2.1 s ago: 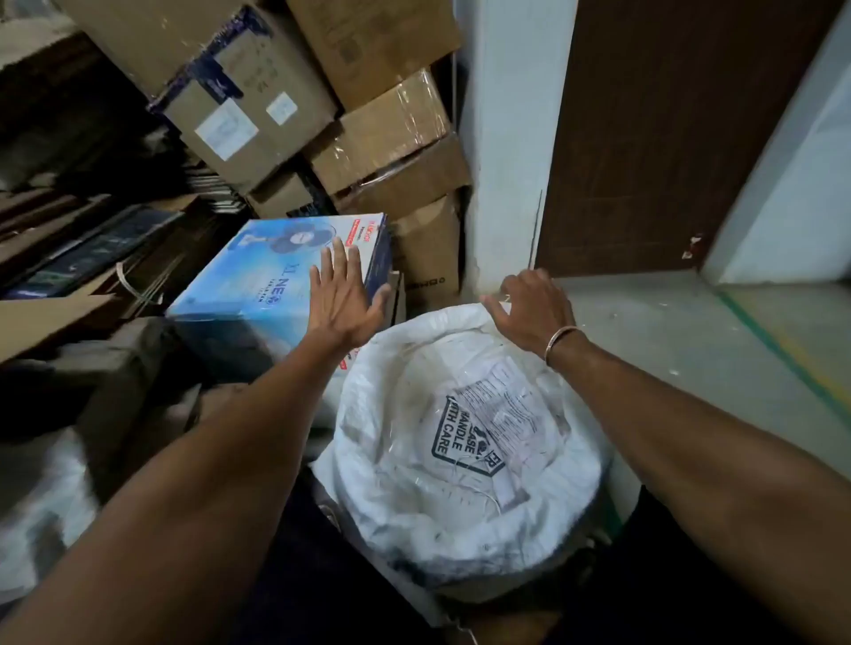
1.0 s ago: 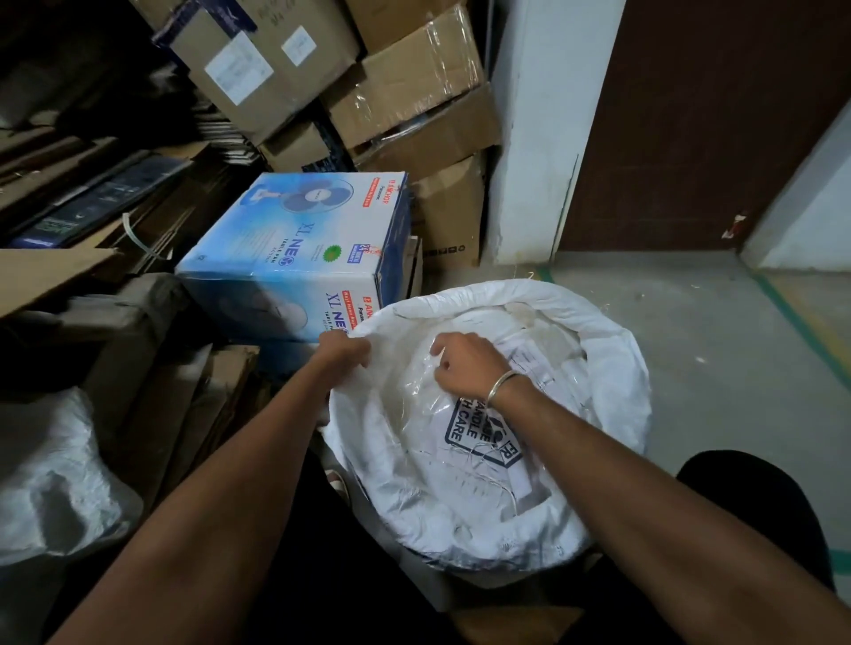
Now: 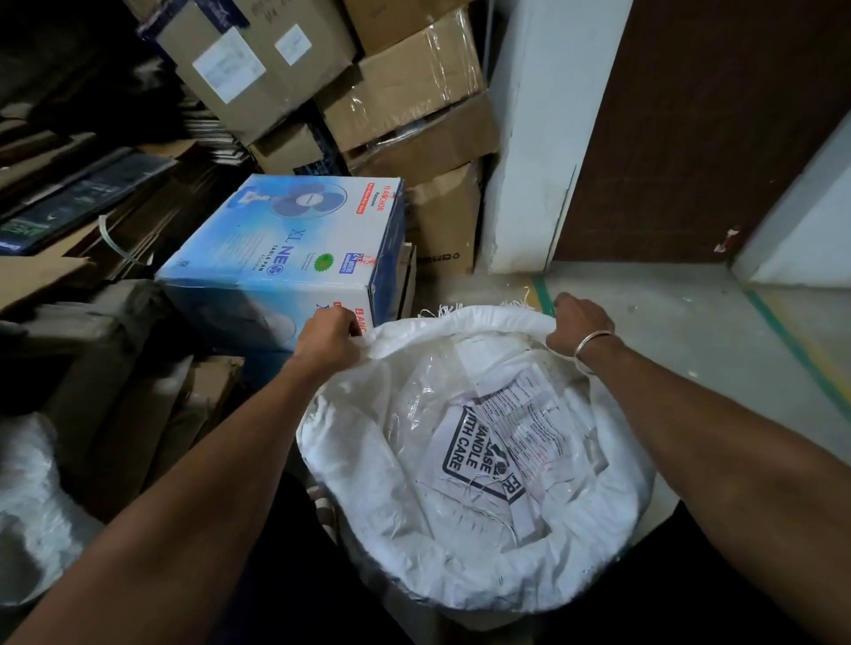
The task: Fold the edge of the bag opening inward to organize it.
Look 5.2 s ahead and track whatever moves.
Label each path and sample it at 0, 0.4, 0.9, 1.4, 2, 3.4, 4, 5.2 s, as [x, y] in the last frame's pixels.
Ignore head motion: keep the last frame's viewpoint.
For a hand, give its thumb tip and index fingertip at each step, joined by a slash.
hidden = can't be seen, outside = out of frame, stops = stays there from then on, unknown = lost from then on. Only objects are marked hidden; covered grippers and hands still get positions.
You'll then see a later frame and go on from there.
white woven sack: [475, 459] [474, 457] [473, 462] [471, 461] [492, 450] [483, 459] [476, 460] [464, 455]
left hand: [348, 349]/[354, 335] [360, 355]/[365, 348] [367, 372]/[361, 338] [333, 348]/[312, 341] [339, 356]/[346, 353] [358, 375]/[351, 382] [377, 383]/[326, 364] [437, 363]/[415, 388]
right hand: [550, 338]/[560, 313] [520, 355]/[532, 350] [542, 371]/[535, 342] [568, 355]/[573, 342] [357, 408]/[388, 386] [446, 423]/[441, 412] [474, 407]/[472, 418] [498, 435]/[528, 388]

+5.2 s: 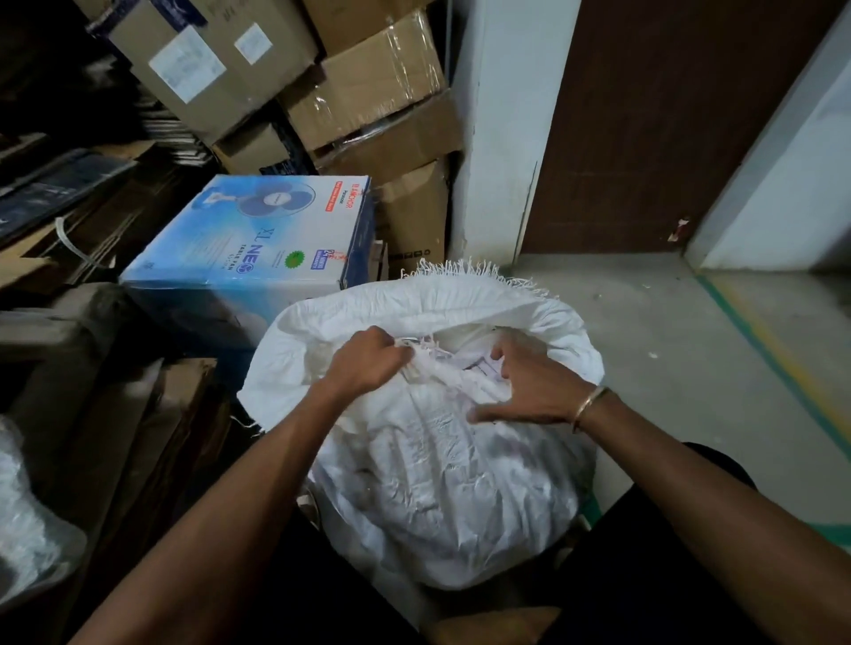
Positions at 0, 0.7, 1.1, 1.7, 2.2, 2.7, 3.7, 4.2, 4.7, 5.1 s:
white woven sack: [439, 432] [447, 439] [444, 438] [452, 437] [446, 440] [445, 439] [454, 431] [455, 424] [451, 429] [442, 430]
left hand: [410, 348]/[389, 372] [479, 354]/[457, 376] [423, 329]/[409, 360] [472, 379]/[441, 411] [437, 390]/[424, 393] [291, 408]/[285, 398] [248, 369]/[222, 367] [268, 340]/[280, 327] [222, 340]/[220, 333] [206, 328]/[199, 323]
right hand: [469, 409]/[496, 366] [524, 323]/[542, 330] [580, 301]/[616, 315] [625, 309]/[651, 282] [612, 313]/[607, 312] [604, 336]/[614, 336] [527, 397]/[517, 379] [353, 291]/[342, 285] [330, 325]/[338, 313] [346, 365]/[352, 350]

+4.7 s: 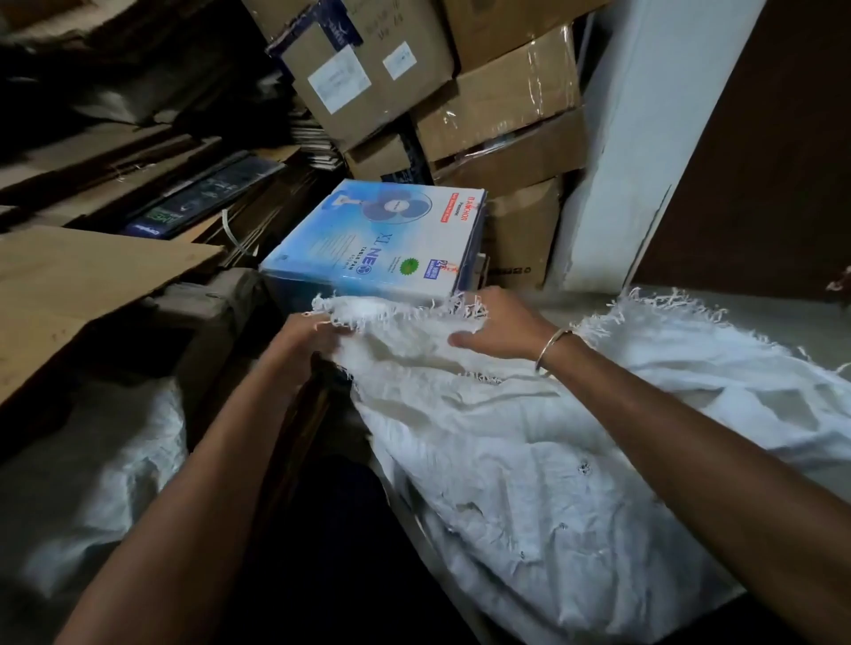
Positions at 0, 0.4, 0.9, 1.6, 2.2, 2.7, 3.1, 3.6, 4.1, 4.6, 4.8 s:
white woven sack: [565, 472] [559, 473] [557, 466] [547, 449] [556, 455] [556, 454] [568, 445] [570, 443] [572, 437] [572, 442] [579, 445]
left hand: [349, 338]/[347, 331] [342, 327]/[336, 321] [309, 305]/[315, 281] [387, 292]/[372, 280] [450, 273]/[439, 279] [472, 296]/[465, 265] [447, 271]/[447, 254] [479, 286]/[456, 256] [517, 292]/[505, 262] [500, 261]/[512, 240] [527, 278]/[524, 251]
right hand: [453, 341]/[461, 329] [461, 383]/[469, 369] [454, 338]/[443, 330] [449, 289]/[457, 278] [450, 243]/[466, 255] [449, 275]/[450, 257] [531, 298]/[540, 289] [524, 286]/[544, 279] [525, 282]/[531, 265] [540, 266]/[596, 284] [544, 264]/[598, 292]

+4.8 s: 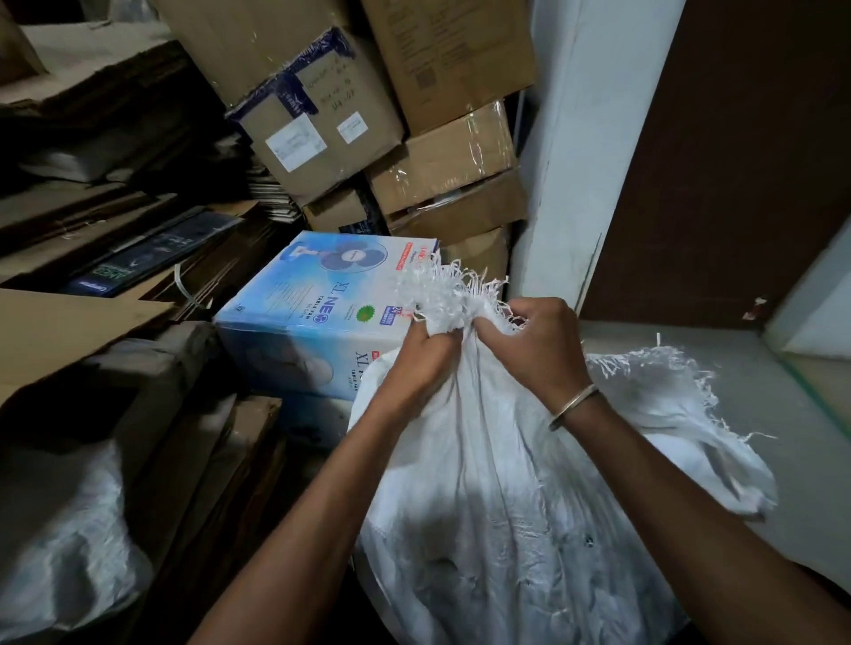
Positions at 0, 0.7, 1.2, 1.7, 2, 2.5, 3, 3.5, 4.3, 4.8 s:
left hand: [466, 326]/[464, 301] [447, 336]/[458, 313] [451, 335]/[457, 309] [469, 336]/[455, 312] [463, 336]/[467, 319] [497, 336]/[501, 333] [485, 317]/[485, 299] [499, 338]/[475, 316] [488, 348]/[477, 307] [491, 349]/[472, 315]
right hand: [479, 313]/[526, 337] [508, 328]/[528, 326] [523, 372]/[539, 360] [517, 368]/[516, 361] [545, 327]/[547, 328] [523, 334]/[541, 327] [531, 335]/[549, 323] [572, 362]/[586, 372] [587, 341]/[609, 352] [547, 351]/[552, 358]

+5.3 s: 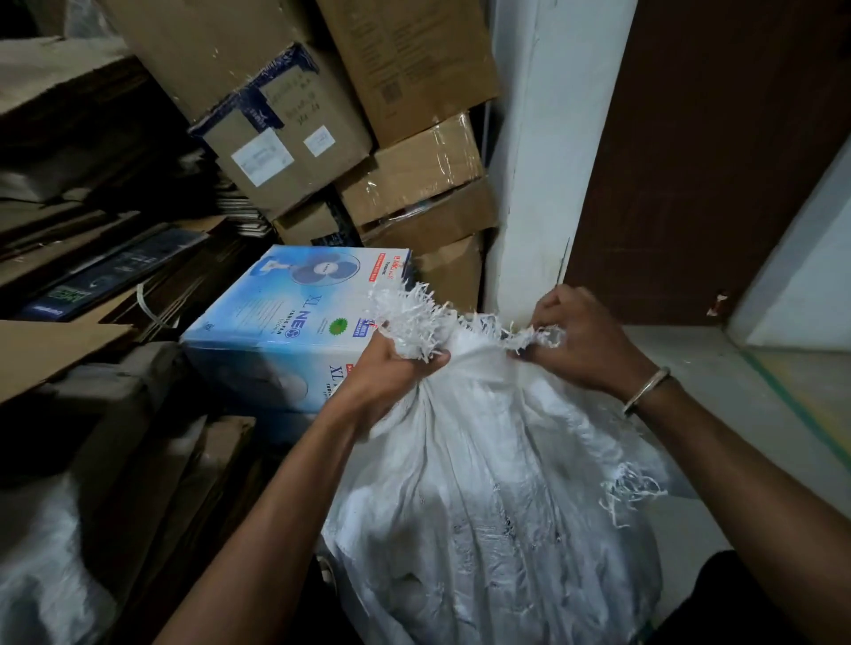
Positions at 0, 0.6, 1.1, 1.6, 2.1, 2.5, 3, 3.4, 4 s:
white woven sack: [489, 489] [495, 490] [492, 495] [499, 488] [502, 496] [504, 495] stops
left hand: [450, 355]/[437, 323] [480, 355]/[488, 336] [475, 351]/[479, 327] [506, 358]/[491, 323] [519, 371]/[513, 344] [522, 344]/[509, 316] [514, 335]/[517, 327] [510, 321]/[505, 303] [508, 321]/[495, 303]
right hand: [510, 351]/[530, 342] [496, 338]/[498, 340] [493, 399]/[515, 371] [528, 316]/[549, 328] [516, 327]/[522, 321] [543, 332]/[558, 333] [509, 337]/[526, 333] [546, 364]/[548, 343] [601, 339]/[594, 350]

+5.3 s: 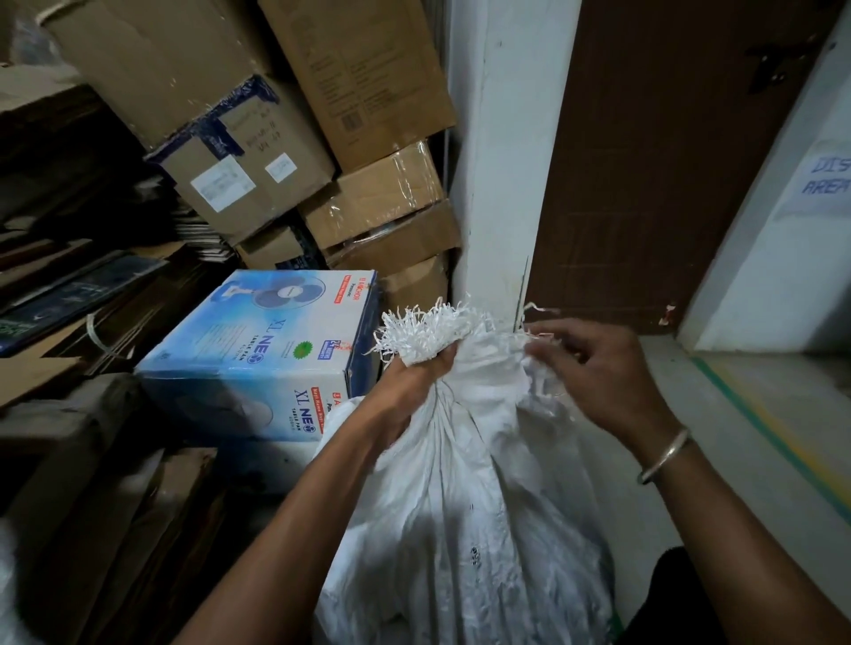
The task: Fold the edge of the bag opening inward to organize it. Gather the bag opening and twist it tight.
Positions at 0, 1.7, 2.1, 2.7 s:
white woven sack: [468, 499] hidden [465, 521] [455, 528]

